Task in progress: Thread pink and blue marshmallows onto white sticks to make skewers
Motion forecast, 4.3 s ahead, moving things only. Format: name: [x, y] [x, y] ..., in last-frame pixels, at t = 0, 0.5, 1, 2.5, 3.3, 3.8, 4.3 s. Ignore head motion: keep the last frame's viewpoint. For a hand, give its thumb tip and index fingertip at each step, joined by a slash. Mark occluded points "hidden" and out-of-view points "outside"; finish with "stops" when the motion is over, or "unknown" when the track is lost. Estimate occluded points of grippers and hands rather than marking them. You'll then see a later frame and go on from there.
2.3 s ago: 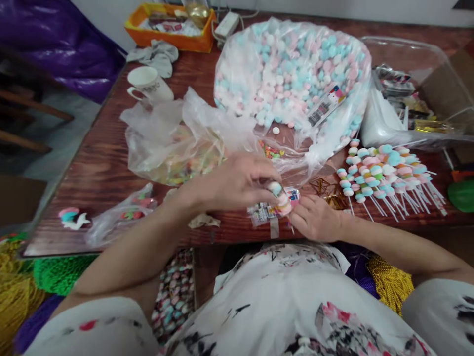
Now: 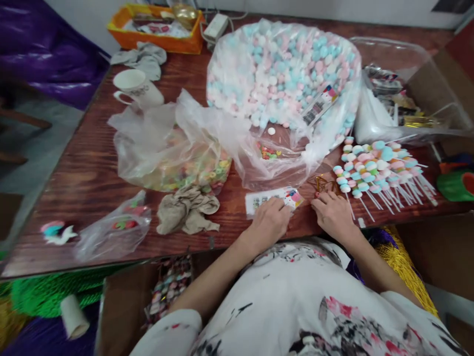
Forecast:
left hand: [292, 216]/[291, 215] [278, 204]/[281, 206] [279, 199]/[283, 200] [275, 203]/[276, 207] [275, 212]/[277, 217] unknown
right hand: [318, 206]/[314, 206] [365, 192]/[360, 187] [416, 141]/[415, 143] [382, 172]/[374, 173] [322, 189]/[321, 191] [161, 235]/[156, 241] [265, 192]/[252, 194]

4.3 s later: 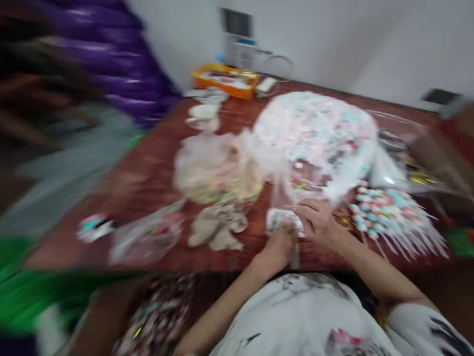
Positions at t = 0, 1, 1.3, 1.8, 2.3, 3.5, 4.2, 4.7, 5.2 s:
marshmallow skewer on white stick: hidden hidden hidden [390, 177] hidden [338, 227] [321, 227] [321, 230] [332, 229]
printed clear candy wrapper: hidden hidden hidden hidden [302, 220] [309, 229] [316, 224] [318, 230] [331, 231]
left hand: [296, 240]/[305, 245] [303, 230]/[305, 232] [304, 230]/[304, 232] [303, 230]/[305, 232] [302, 228]/[301, 230] [323, 248]/[320, 226] [327, 236]/[319, 233] [326, 237]/[327, 234] [335, 225]/[332, 232]
right hand: [302, 217]/[291, 216] [403, 186]/[400, 191] [402, 183]/[395, 186] [397, 180]/[393, 181] unknown

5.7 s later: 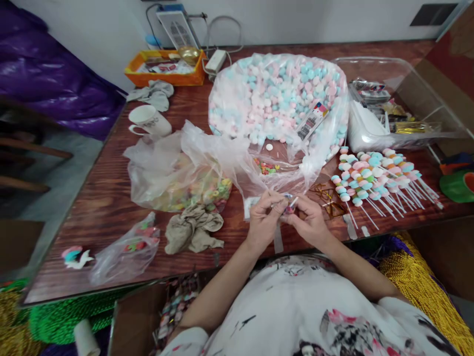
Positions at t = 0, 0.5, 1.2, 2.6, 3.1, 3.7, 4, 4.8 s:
marshmallow skewer on white stick: [286, 210] [278, 236] [269, 258] [257, 185] [272, 212] [276, 227] [260, 248] [276, 240]
printed clear candy wrapper: [285, 211] [278, 235] [269, 258] [255, 186] [271, 212] [276, 227] [260, 248] [276, 240]
gold twist tie: hidden hidden hidden hidden hidden hidden [313, 196] [282, 243]
left hand: [284, 203]/[286, 205] [287, 216]/[288, 230] [289, 254]/[279, 263] [257, 191]/[264, 194] [272, 217]/[273, 223] [283, 217]/[283, 220] [270, 234]/[271, 235] [278, 245]/[277, 256]
right hand: [286, 214]/[286, 210] [287, 207]/[285, 214] [290, 244]/[292, 246] [280, 166]/[271, 165] [306, 168]/[297, 168] [314, 208]/[311, 208] [314, 206]/[310, 208] [289, 247]/[288, 245]

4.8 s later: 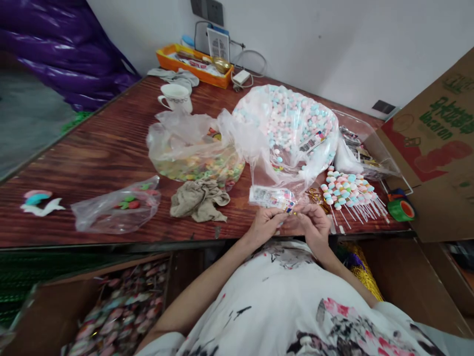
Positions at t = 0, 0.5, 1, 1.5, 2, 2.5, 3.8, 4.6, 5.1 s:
marshmallow skewer on white stick: [286, 213] [286, 215] [293, 213] [300, 196] [286, 220] [280, 232] [297, 189] [302, 176] [287, 233]
printed clear candy wrapper: [285, 213] [285, 216] [291, 216] [288, 218] [285, 221] [279, 233] [297, 189] [302, 174] [287, 233]
gold twist tie: [293, 213] [288, 214] [296, 210] [302, 197] [298, 216] hidden hidden [300, 193] hidden
left hand: [288, 216]/[283, 227] [285, 221]/[282, 230] [295, 212]/[288, 224] [301, 199]/[302, 205] [301, 216]/[294, 225] [300, 238]/[295, 240] [304, 213]/[300, 215] [298, 183]/[303, 190] [290, 214]/[299, 216]
right hand: [299, 215]/[298, 214] [294, 219]/[285, 217] [300, 219]/[299, 218] [303, 205]/[302, 204] [303, 216]/[300, 221] [302, 235]/[296, 238] [306, 190]/[307, 194] [306, 198]/[298, 198] [275, 220]/[275, 223]

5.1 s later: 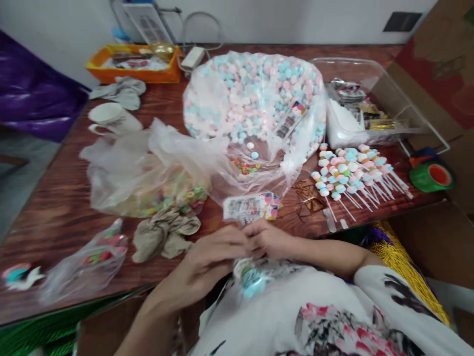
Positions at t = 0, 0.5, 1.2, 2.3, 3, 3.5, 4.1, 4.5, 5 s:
marshmallow skewer with green candy: hidden hidden hidden hidden hidden [356, 169] [344, 171] [309, 207] [292, 209]
right hand: [243, 251]/[245, 253] [291, 221]/[285, 224] [279, 193]/[265, 178] [270, 192]/[258, 180] [350, 160]/[346, 160] [367, 172]/[364, 172] [362, 176]/[360, 172] [334, 204]/[328, 206] [314, 205]/[311, 206]

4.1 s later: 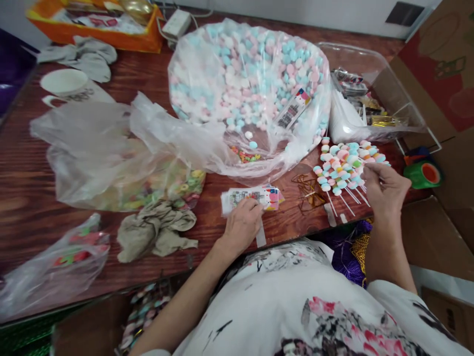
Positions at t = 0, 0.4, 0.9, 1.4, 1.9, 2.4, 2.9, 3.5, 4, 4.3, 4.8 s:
marshmallow skewer with green candy: [348, 166] [319, 203] [300, 205] [282, 204] [285, 200] [287, 209] [286, 216] [280, 213] [282, 214] [276, 223] [266, 230]
printed clear candy wrapper: [250, 200] [255, 200] [255, 202] [254, 203] [259, 201] [264, 211] [273, 216] [275, 214] [279, 215] [272, 226] [261, 233]
left hand: [260, 211]/[264, 211] [260, 208]/[259, 212] [257, 208]/[259, 210] [257, 209]/[261, 211] [260, 210]/[263, 199] [285, 220]/[277, 217] [301, 230]/[292, 226] [296, 228]/[289, 224] [300, 230]/[296, 214] [285, 219]/[285, 224] [278, 223]/[274, 228]
right hand: [366, 172]/[364, 168] [345, 201]/[338, 203] [323, 201]/[320, 202] [309, 202]/[309, 202] [315, 196]/[317, 197] [313, 200]/[316, 205] [297, 208]/[303, 214] [285, 203]/[294, 211] [287, 199]/[287, 203] [292, 184]/[293, 190] [287, 196]/[287, 203]

